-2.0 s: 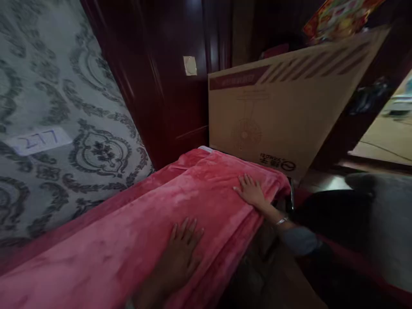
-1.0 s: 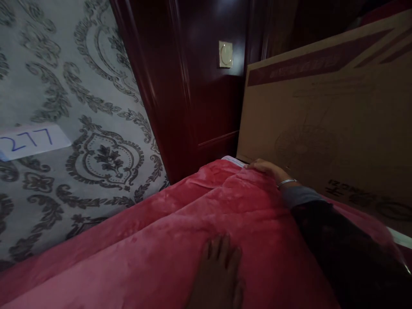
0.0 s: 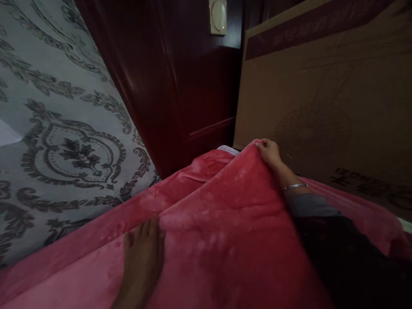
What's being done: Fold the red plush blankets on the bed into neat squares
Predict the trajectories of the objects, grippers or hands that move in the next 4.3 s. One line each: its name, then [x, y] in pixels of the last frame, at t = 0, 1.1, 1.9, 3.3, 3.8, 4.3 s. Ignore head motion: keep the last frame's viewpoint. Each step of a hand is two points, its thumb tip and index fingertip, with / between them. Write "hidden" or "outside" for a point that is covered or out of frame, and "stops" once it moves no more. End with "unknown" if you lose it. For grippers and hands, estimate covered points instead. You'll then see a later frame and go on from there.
red plush blanket: [196, 249] [195, 241] [193, 294] [193, 271] [238, 250] [247, 237]
left hand: [155, 230]/[156, 216] [136, 227]/[136, 228] unknown
right hand: [256, 144]/[253, 145] [249, 155]/[245, 152] [321, 202]/[311, 190] [302, 202]/[308, 189] [304, 204]/[307, 189] [305, 207]/[307, 187]

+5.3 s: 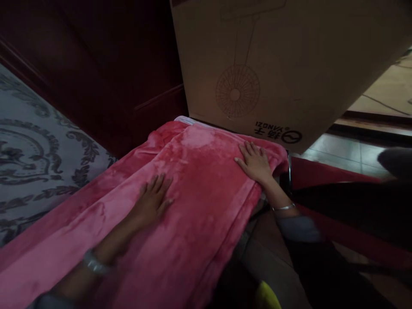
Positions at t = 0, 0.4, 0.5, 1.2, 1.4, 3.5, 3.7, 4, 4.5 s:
red plush blanket: [154, 223] [108, 268] [93, 301] outside outside [127, 267] outside outside outside
left hand: [172, 198]/[171, 180] [185, 296]/[190, 279] outside [174, 308]/[183, 296] [179, 308]/[186, 296] unknown
right hand: [235, 157]/[239, 145] [239, 156]/[241, 147] [243, 163]/[241, 155] [225, 224]/[216, 222] [229, 230]/[219, 224] unknown

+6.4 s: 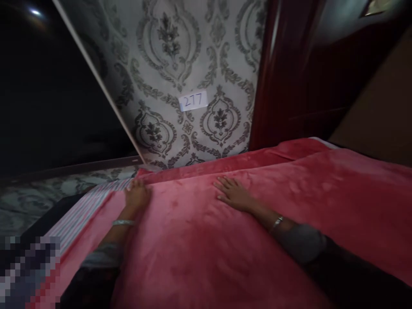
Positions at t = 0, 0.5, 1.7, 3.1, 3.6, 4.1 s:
red plush blanket: [238, 227] [243, 223] [261, 204] [278, 199] [273, 201] [281, 198]
left hand: [164, 185]/[161, 176] [198, 194]/[197, 183] [231, 168]/[229, 169] [232, 168]/[228, 170] stops
right hand: [216, 197]/[213, 184] [264, 178]/[263, 169] [295, 157]/[290, 157] [358, 144]/[362, 148] [351, 149]/[356, 154] [389, 156]/[398, 163]

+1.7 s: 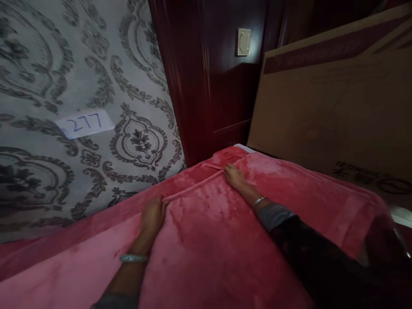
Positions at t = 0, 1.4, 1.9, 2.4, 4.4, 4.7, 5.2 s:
red plush blanket: [203, 236] [219, 220] [216, 223] [221, 219] [219, 230] [224, 227] [228, 245]
left hand: [166, 202]/[166, 202] [166, 202]/[164, 205] [163, 203]/[163, 209] [163, 201]/[164, 207] [222, 220]/[225, 216] [283, 277]/[283, 258] [297, 292]/[296, 283]
right hand: [225, 173]/[222, 172] [262, 152]/[266, 154] [260, 156]/[264, 159] [279, 159]/[285, 163] [332, 181]/[335, 182] [334, 181]/[336, 183] [349, 182]/[350, 178]

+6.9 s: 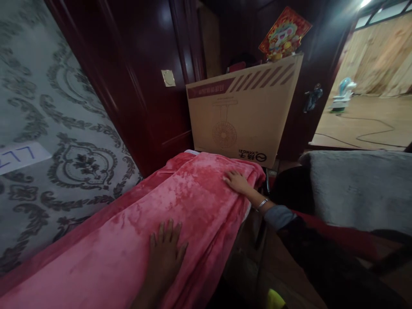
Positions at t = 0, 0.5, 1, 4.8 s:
red plush blanket: [151, 232] [151, 232] [151, 232] [128, 280]
left hand: [179, 242]/[178, 225] [178, 247]/[180, 228] [176, 257]/[180, 234] unknown
right hand: [222, 179]/[223, 172] [222, 170]/[222, 162] [217, 169]/[218, 162] unknown

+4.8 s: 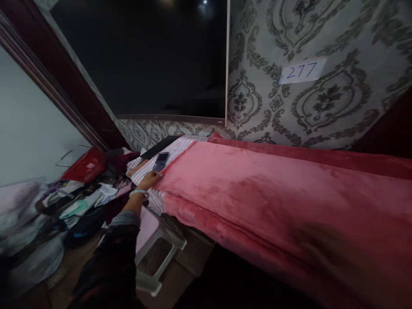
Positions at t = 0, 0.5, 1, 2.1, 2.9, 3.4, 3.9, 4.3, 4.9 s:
red plush blanket: [293, 193] [307, 202] [288, 198] hidden [394, 230] [402, 236] [392, 231] outside [411, 238]

